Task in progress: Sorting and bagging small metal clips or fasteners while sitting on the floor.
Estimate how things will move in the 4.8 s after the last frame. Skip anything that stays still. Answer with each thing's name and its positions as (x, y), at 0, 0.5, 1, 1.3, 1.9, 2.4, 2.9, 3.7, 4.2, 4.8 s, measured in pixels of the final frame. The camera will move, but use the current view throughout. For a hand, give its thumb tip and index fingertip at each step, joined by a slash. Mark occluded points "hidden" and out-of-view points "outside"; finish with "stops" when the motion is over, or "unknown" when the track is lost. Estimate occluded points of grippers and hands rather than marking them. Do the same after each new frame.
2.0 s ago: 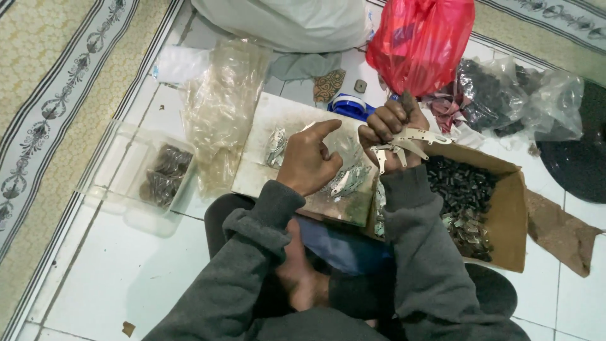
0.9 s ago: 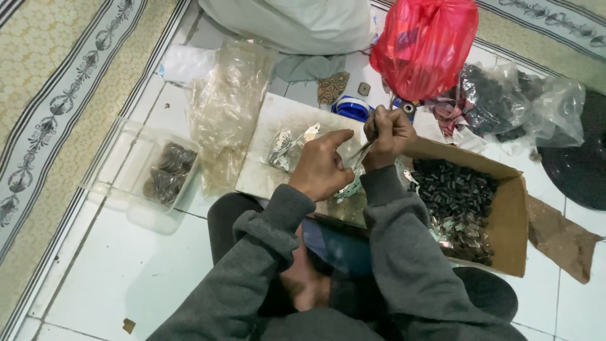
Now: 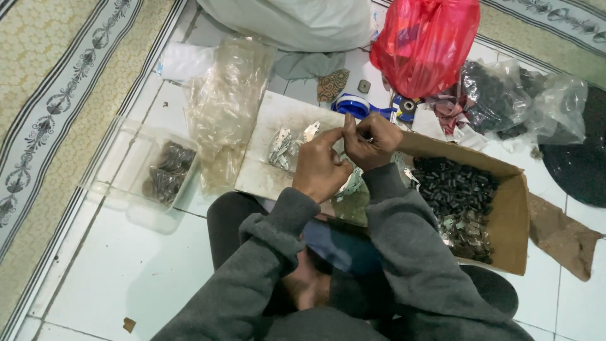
small clear plastic bag: (341, 150) (339, 152) (329, 153) (332, 152) (334, 139) (336, 136) (320, 127) (307, 130) (313, 132) (326, 136)
handful of flat silver metal clips: (345, 156) (347, 149) (339, 149) (351, 146) (362, 130) hidden hidden hidden hidden hidden
pile of flat silver metal clips: (351, 184) (351, 184) (351, 184) (351, 184) (351, 184) (351, 184) (351, 184) (317, 163) (316, 165) hidden
left hand: (343, 161)/(344, 129) (341, 165)/(336, 135) (332, 165)/(327, 139) (333, 164)/(329, 132) (340, 156)/(335, 116) (335, 152)/(328, 113) (329, 135)/(314, 106) (292, 124)/(285, 116) (300, 131)/(292, 122) (313, 137)/(303, 124)
right hand: (349, 111)/(359, 137) (366, 114)/(361, 136) (353, 135)/(350, 150) (367, 130)/(361, 148) (375, 117)/(366, 126) (350, 110)/(357, 131) (343, 126)/(345, 110) (306, 165)/(328, 136) (309, 172)/(321, 139) (312, 161)/(329, 139)

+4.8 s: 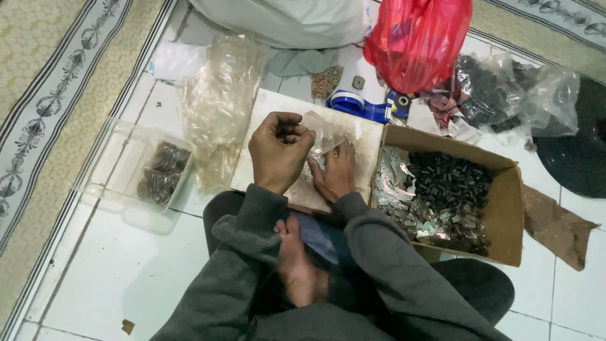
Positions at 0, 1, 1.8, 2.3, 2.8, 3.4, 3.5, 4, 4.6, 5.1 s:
small clear plastic bag: (323, 134) (337, 145) (345, 144) (344, 146) (344, 144) (345, 144) (346, 146) stops
handful of flat silver metal clips: hidden hidden (360, 149) (387, 144) (360, 139) (364, 141) (365, 141) (360, 137) (362, 128) (353, 140)
left hand: (310, 135)/(300, 122) (328, 142)/(333, 127) (335, 151)/(339, 129) (340, 160)/(345, 126) (341, 159)/(341, 123) (341, 160)/(341, 127) (343, 161)/(343, 127) (344, 161)/(344, 126) (342, 160)/(344, 126) (343, 159)/(350, 133)
right hand: (309, 159)/(326, 136) (332, 143)/(343, 137) (368, 127)/(362, 134) (403, 98)/(390, 103) (385, 99)/(386, 105) (410, 92)/(402, 108) (405, 91)/(398, 108) (385, 121)/(379, 122) (385, 114)/(375, 116) (389, 105)/(372, 114)

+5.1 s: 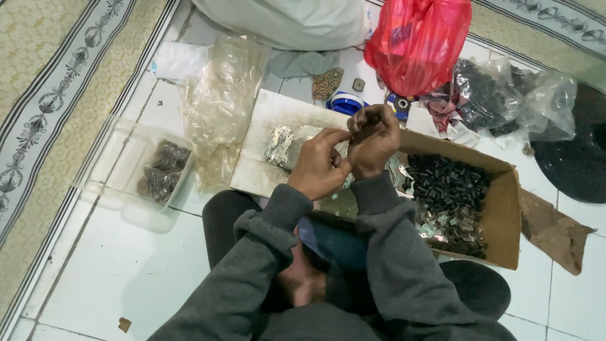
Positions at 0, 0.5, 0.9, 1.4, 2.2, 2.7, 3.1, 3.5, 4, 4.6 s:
small clear plastic bag: (342, 150) (342, 152) (336, 150) (340, 146) (340, 151) (335, 142) (324, 137) (289, 131) (303, 129) (333, 146)
pile of flat silver metal clips: (342, 177) (342, 177) (342, 177) (342, 177) (342, 177) (342, 177) (342, 177) (308, 158) (324, 168) (346, 183)
left hand: (342, 160)/(349, 134) (343, 159)/(351, 142) (331, 137)/(337, 134) (333, 157)/(338, 133) (344, 158)/(346, 135) (330, 150)/(334, 124) (310, 144)/(318, 120) (268, 128)/(274, 102) (283, 130)/(289, 105) (318, 147)/(327, 124)
right hand: (387, 107)/(371, 115) (401, 117)/(373, 111) (385, 106)/(387, 107) (349, 145)/(358, 139) (348, 150)/(353, 112) (351, 144)/(358, 107) (334, 139)/(341, 115) (295, 166)/(300, 130) (311, 158)/(308, 154) (327, 143)/(331, 140)

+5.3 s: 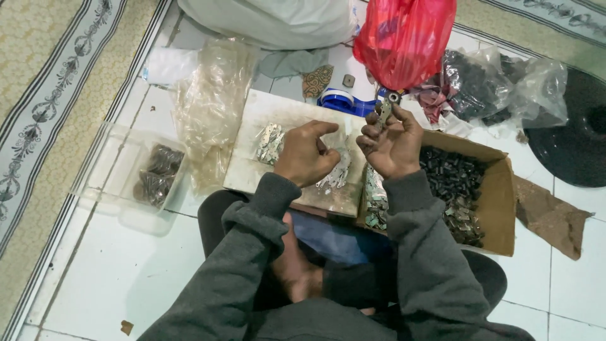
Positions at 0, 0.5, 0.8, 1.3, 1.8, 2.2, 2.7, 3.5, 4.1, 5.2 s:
small clear plastic bag: (340, 141) (334, 143) (335, 143) (327, 135) (274, 121) (316, 131) (334, 141) (336, 142) (331, 144) (271, 114)
handful of flat silver metal clips: (383, 117) (352, 144) (348, 144) hidden hidden hidden hidden hidden hidden hidden
handful of flat silver metal clips: hidden hidden hidden hidden hidden hidden (340, 162) (376, 144) (358, 137) hidden
pile of flat silver metal clips: (336, 170) (336, 170) (336, 170) (336, 170) (315, 150) (319, 158) (326, 177) (326, 177) (326, 177) (318, 155)
left hand: (327, 152)/(337, 127) (334, 152)/(339, 128) (335, 152)/(340, 127) (316, 142)/(321, 115) (254, 116)/(260, 89) (302, 133)/(308, 110) (321, 147)/(328, 123) (323, 150)/(332, 125) (331, 155)/(336, 128) (263, 105)/(267, 82)
right hand: (395, 106)/(383, 107) (371, 116)/(370, 135) (373, 118)/(363, 132) (394, 113)/(375, 114) (310, 167)/(346, 139) (330, 161)/(335, 144) (347, 153)/(345, 147) (402, 112)/(385, 128) (389, 107)/(367, 123) (317, 186)/(334, 134)

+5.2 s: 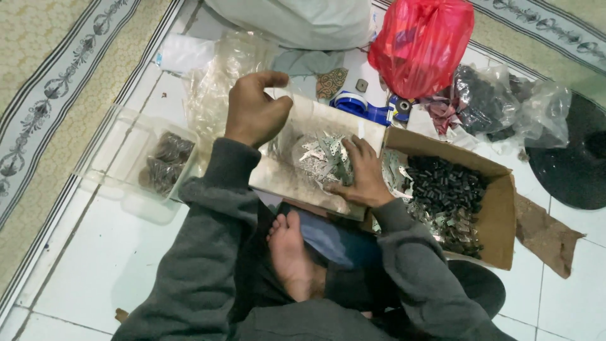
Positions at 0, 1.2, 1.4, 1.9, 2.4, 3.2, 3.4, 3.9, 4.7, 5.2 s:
small clear plastic bag: (287, 114) (336, 138) (338, 140) (342, 145) (343, 143) (345, 142) (338, 136) (326, 129) (334, 142) (342, 145)
handful of flat silver metal clips: hidden hidden (351, 154) (384, 139) (360, 144) hidden hidden hidden hidden hidden
pile of flat silver metal clips: (328, 158) hidden hidden (342, 174) (342, 174) (342, 174) (342, 174) (326, 159) hidden hidden
left hand: (280, 104)/(285, 81) (323, 141)/(333, 120) (324, 143)/(333, 121) (332, 155)/(342, 125) (341, 155)/(347, 127) (336, 153)/(344, 126) (327, 145)/(333, 115) (310, 138)/(318, 109) (319, 149)/(327, 123) (330, 156)/(338, 128)
right hand: (324, 188)/(344, 138) (328, 149)/(334, 155) (340, 139)/(342, 147) (414, 121)/(389, 128) (392, 120)/(376, 134) (363, 129)/(354, 97) (383, 127)/(383, 104) (304, 166)/(343, 139) (326, 149)/(334, 153) (376, 134)/(361, 143)

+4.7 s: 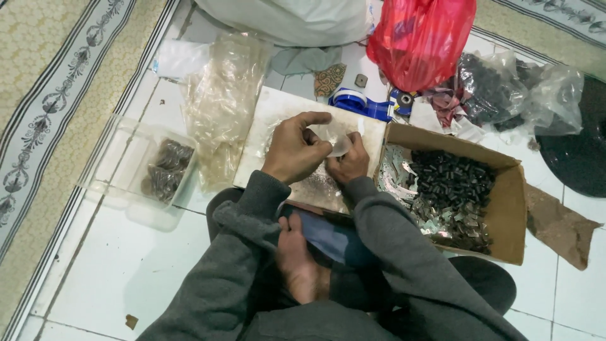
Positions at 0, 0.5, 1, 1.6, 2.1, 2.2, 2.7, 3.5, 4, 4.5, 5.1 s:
small clear plastic bag: (335, 138) (343, 141) (350, 145) (343, 143) (346, 145) (346, 146) (346, 141) (344, 140) (343, 136) (314, 119) (329, 130)
handful of flat silver metal clips: hidden (364, 153) (390, 141) (354, 142) (355, 143) (355, 141) (364, 139) hidden hidden hidden hidden
pile of flat silver metal clips: hidden hidden (347, 167) (347, 167) (347, 167) (347, 167) (347, 167) (347, 167) (347, 167) (323, 152) (341, 158)
left hand: (319, 146)/(328, 119) (331, 152)/(339, 124) (337, 154)/(345, 126) (341, 155)/(348, 126) (342, 157)/(346, 126) (341, 157)/(346, 125) (340, 156)/(346, 124) (340, 155)/(343, 124) (333, 149)/(337, 119) (295, 126)/(301, 100) (313, 142)/(320, 113)
right hand: (328, 145)/(337, 149) (379, 128)/(365, 138) (419, 107)/(400, 116) (366, 126)/(366, 121) (373, 136)/(365, 119) (370, 136)/(363, 119) (374, 136)/(361, 128) (385, 150)/(363, 147) (424, 123)/(390, 121) (304, 161)/(321, 137) (323, 158)/(346, 142)

